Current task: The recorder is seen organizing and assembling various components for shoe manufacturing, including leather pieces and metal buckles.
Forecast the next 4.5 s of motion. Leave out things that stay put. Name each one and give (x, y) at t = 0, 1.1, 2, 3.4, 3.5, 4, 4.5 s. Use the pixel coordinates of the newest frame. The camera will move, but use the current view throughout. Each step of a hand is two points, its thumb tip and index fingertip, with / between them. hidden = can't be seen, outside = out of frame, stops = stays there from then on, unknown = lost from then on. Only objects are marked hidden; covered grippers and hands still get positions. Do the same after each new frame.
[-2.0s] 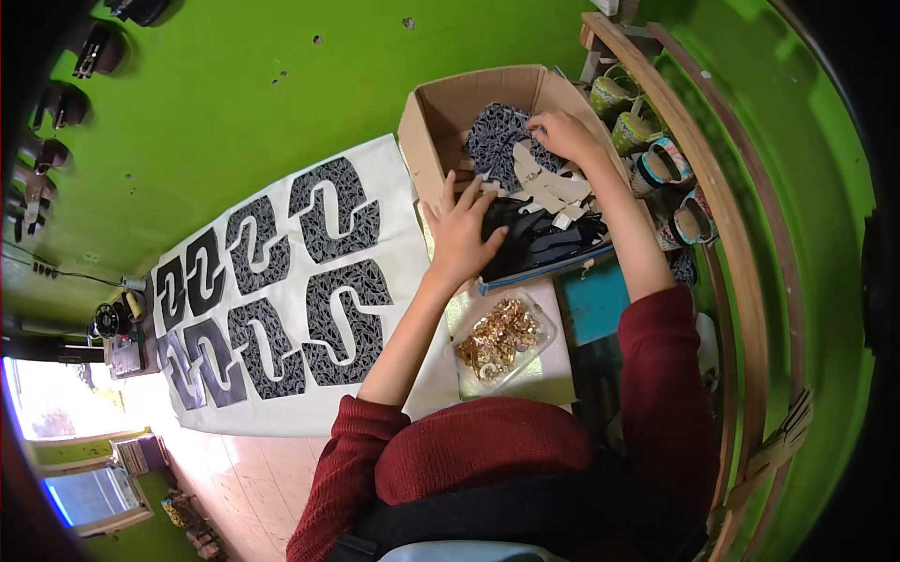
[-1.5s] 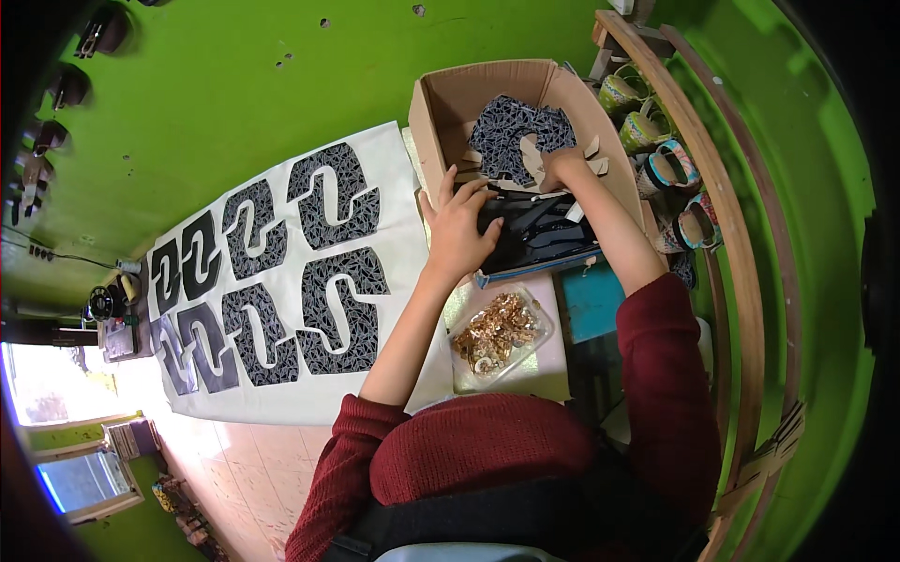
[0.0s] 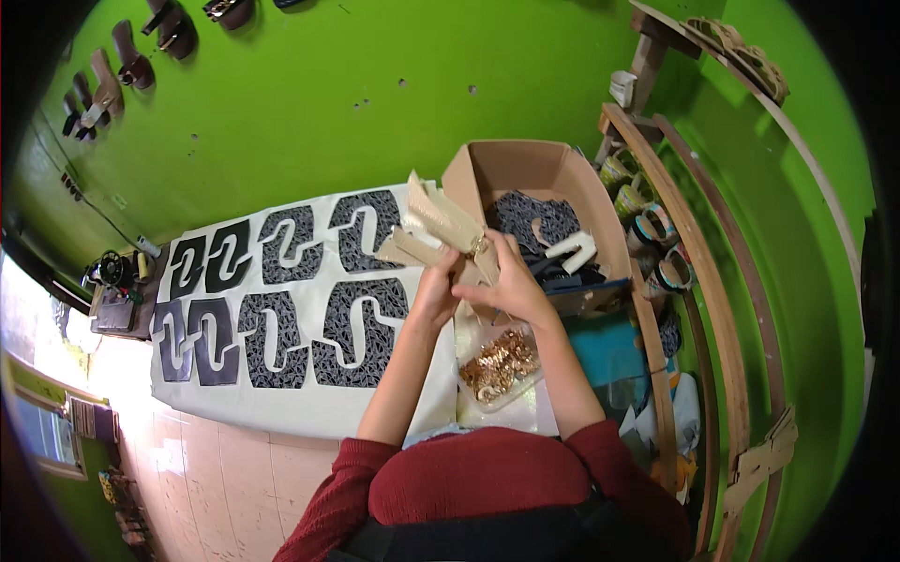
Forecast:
beige leather upper with buckle: (429, 239) (360, 329) (359, 329) (368, 322) (373, 319) (403, 309) (423, 310)
beige H-shaped leather upper: hidden (433, 302) (427, 309) (428, 305) (431, 303) (445, 294) (463, 296)
left hand: (454, 240)/(468, 235) (375, 317)/(375, 299) (363, 323)/(385, 323) (358, 300)/(388, 300) (365, 300)/(394, 301) (407, 306)/(395, 290) (436, 317)/(429, 303)
right hand: (457, 294)/(486, 228) (426, 307)/(422, 295) (432, 324)/(436, 308) (430, 313)/(430, 305) (434, 312)/(435, 306) (448, 312)/(452, 291) (463, 308)/(462, 301)

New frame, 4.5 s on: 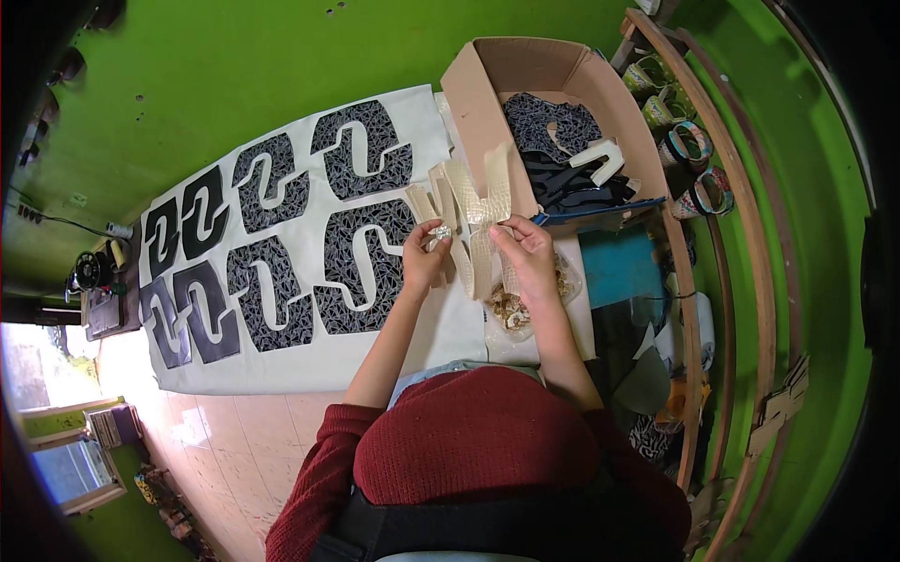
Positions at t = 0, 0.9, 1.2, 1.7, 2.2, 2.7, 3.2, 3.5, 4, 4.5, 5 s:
beige leather upper with buckle: (439, 235) (439, 242) (440, 244) (428, 237) (443, 231) (439, 209) stops
beige H-shaped leather upper: (485, 215) (568, 129) (575, 138) (575, 138) (575, 138) (575, 138) (575, 138) (575, 138) hidden hidden hidden
beige H-shaped leather upper: (600, 160) (600, 160) (607, 171) (604, 165) (601, 158) (627, 87) (533, 153) (518, 150) (599, 106) hidden hidden
left hand: (450, 238)/(439, 223) (444, 252)/(438, 236) (444, 252)/(438, 237) (427, 246)/(398, 229) (449, 248)/(424, 218) (437, 221)/(435, 202) (519, 153)/(536, 161) (503, 163)/(516, 172) (570, 83)/(577, 98) (567, 162)/(568, 146) (536, 200)/(558, 179)
right hand: (492, 232)/(490, 223) (585, 145)/(574, 144) (593, 160)/(589, 157) (596, 158)/(592, 155) (625, 172)/(614, 151) (626, 86)/(620, 88) (543, 192)/(546, 185) (582, 179)/(569, 176) (619, 162)/(613, 171) (608, 173)/(595, 162) (596, 177)/(574, 152)

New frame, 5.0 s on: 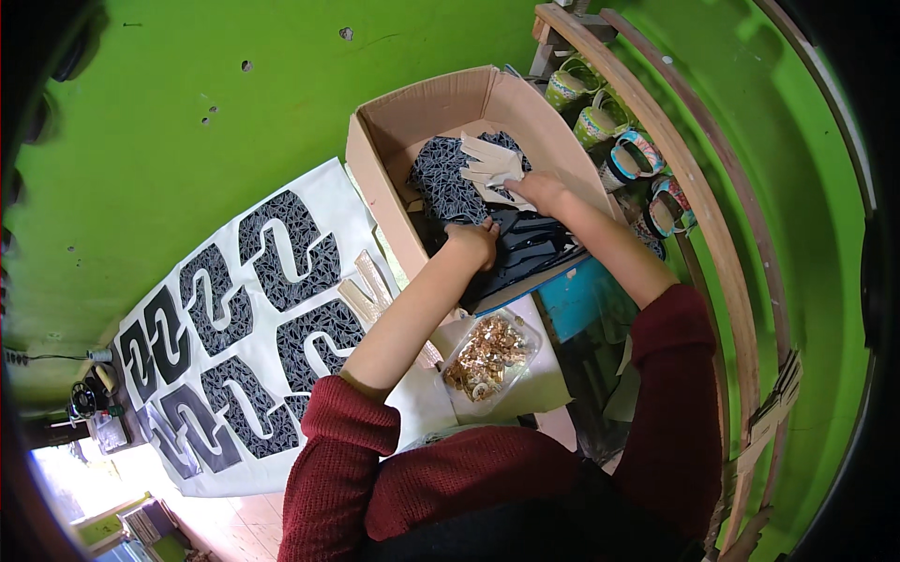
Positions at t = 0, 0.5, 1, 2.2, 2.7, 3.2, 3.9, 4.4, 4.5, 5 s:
stack of beige leather uppers: (496, 170) (497, 174) (535, 179) (527, 146) (461, 152) (454, 160) (467, 159) (490, 181) (490, 177) (492, 197)
pile of black leather uppers: (523, 246) (520, 240) (520, 233) (519, 333) stops
left hand: (475, 260)/(495, 224) (465, 264)/(490, 224) (466, 268)/(490, 242) (559, 211)/(552, 186) (474, 173)/(460, 143) (466, 183)/(444, 148) (476, 187)/(453, 159) (480, 198)/(466, 172) (461, 184)/(460, 166) (467, 198)/(457, 164)
right hand: (539, 207)/(509, 185) (548, 194)/(526, 172) (559, 168)/(553, 158) (604, 147)/(597, 136) (537, 161)/(527, 164) (535, 184)/(523, 184) (545, 176)/(536, 174) (502, 207)/(499, 186) (509, 195)/(509, 176) (543, 217)/(529, 204)

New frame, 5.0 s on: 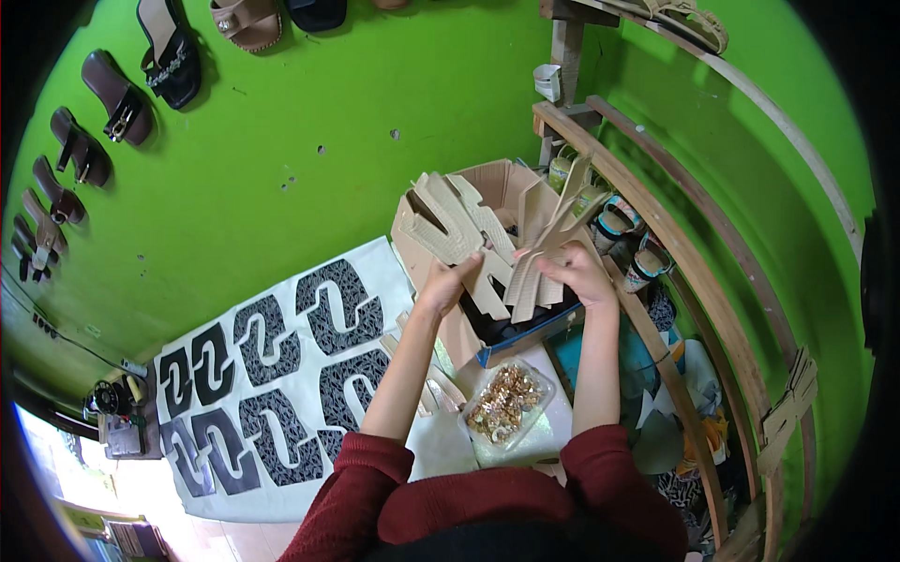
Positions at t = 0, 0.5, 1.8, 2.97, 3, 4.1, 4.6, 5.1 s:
stack of black-and-white patterned uppers: (469, 248) (469, 248) (469, 248) (469, 248) (469, 248) (465, 250) (465, 237) (461, 207)
stack of beige leather uppers: (499, 250) (507, 221) (424, 336) (469, 315) stops
left hand: (482, 254)/(475, 230) (465, 242)/(470, 216) (421, 340)/(428, 276) (469, 308)/(470, 291) (469, 308)/(469, 291) (459, 311)/(473, 301) (459, 306)/(476, 299) (464, 302)/(478, 294)
right hand: (534, 258)/(525, 252) (524, 231)/(532, 217) (440, 366)/(437, 299) (508, 261)/(504, 236) (509, 256)/(505, 235) (492, 255)/(488, 248) (499, 227)/(496, 225) (497, 185)/(491, 178)

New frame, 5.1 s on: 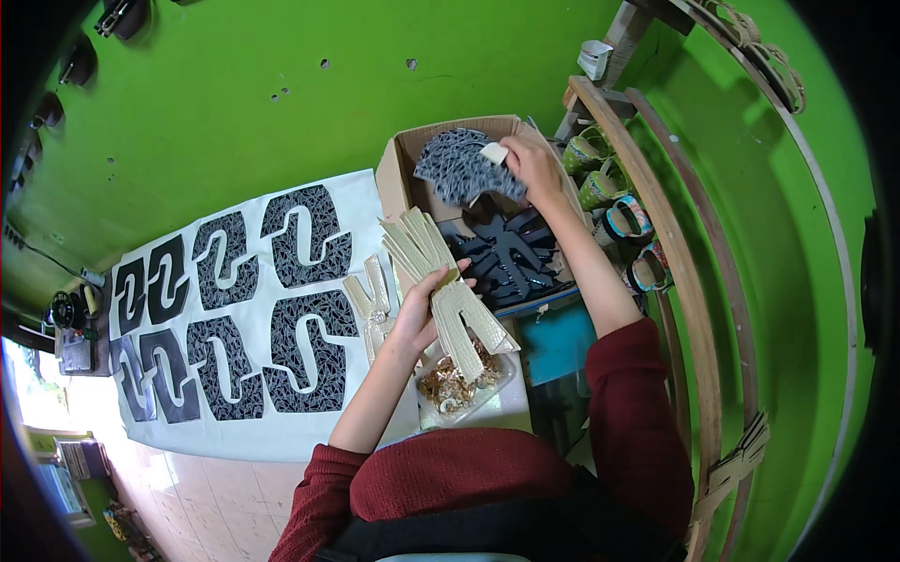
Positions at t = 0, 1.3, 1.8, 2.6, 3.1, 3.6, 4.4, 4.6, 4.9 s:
stack of black-and-white patterned uppers: (464, 164) (505, 209) (463, 210) (477, 206) stops
stack of beige leather uppers: (443, 288) (453, 282) (459, 263) (457, 274) (453, 282) (361, 387) (347, 437) (350, 438) (349, 448)
left hand: (444, 269)/(460, 262) (434, 263)/(451, 263) (445, 272)/(456, 264) (414, 248)/(467, 249) (482, 295)/(471, 261) (355, 359)/(349, 327) (320, 435)/(308, 416) (326, 439)/(314, 419) (344, 455)/(335, 442)
right hand: (509, 151)/(505, 142) (539, 273)/(524, 256) (510, 226)/(504, 226) (498, 269)/(494, 232) (473, 347)/(486, 275) (401, 423)/(391, 351) (409, 430)/(379, 403) (403, 442)/(384, 408) (396, 443)/(386, 417)

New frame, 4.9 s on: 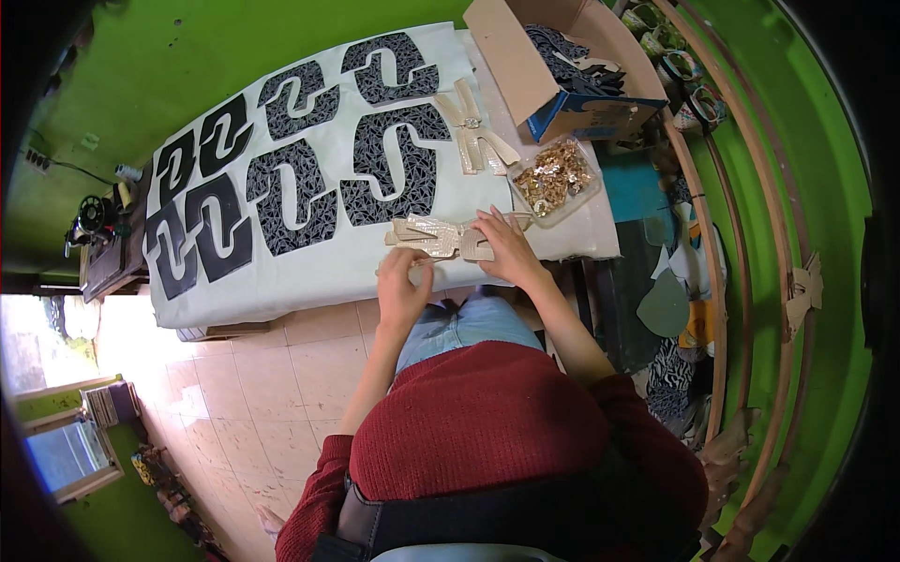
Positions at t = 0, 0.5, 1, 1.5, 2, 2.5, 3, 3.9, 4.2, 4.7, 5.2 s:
stack of beige leather uppers: (447, 239) (476, 214) stops
beige H-shaped leather upper: hidden (438, 247) (423, 246) (453, 239) (456, 225) (459, 206) (491, 162) (495, 131) (503, 130) stops
small gold metal buckle: hidden hidden hidden hidden hidden (527, 195) (531, 165) (518, 150) (526, 143) (536, 136) (537, 135)
left hand: (429, 269)/(420, 253) (443, 252)/(454, 250) (413, 229)/(417, 217) (437, 212)/(440, 204) (453, 203)/(452, 191) (464, 187)/(459, 177) (534, 168)/(520, 155) (489, 121)/(491, 123) (486, 130)/(501, 137) (495, 128)/(514, 145) (498, 128)/(516, 149)
right hand: (483, 262)/(477, 227) (475, 268)/(468, 236) (550, 203)/(542, 187) (538, 212)/(532, 196) (540, 207)/(538, 202) (533, 197)/(530, 194) (545, 168)/(534, 167) (532, 158)/(528, 143) (543, 145)/(539, 135) (554, 135)/(547, 127) (552, 135)/(546, 128)

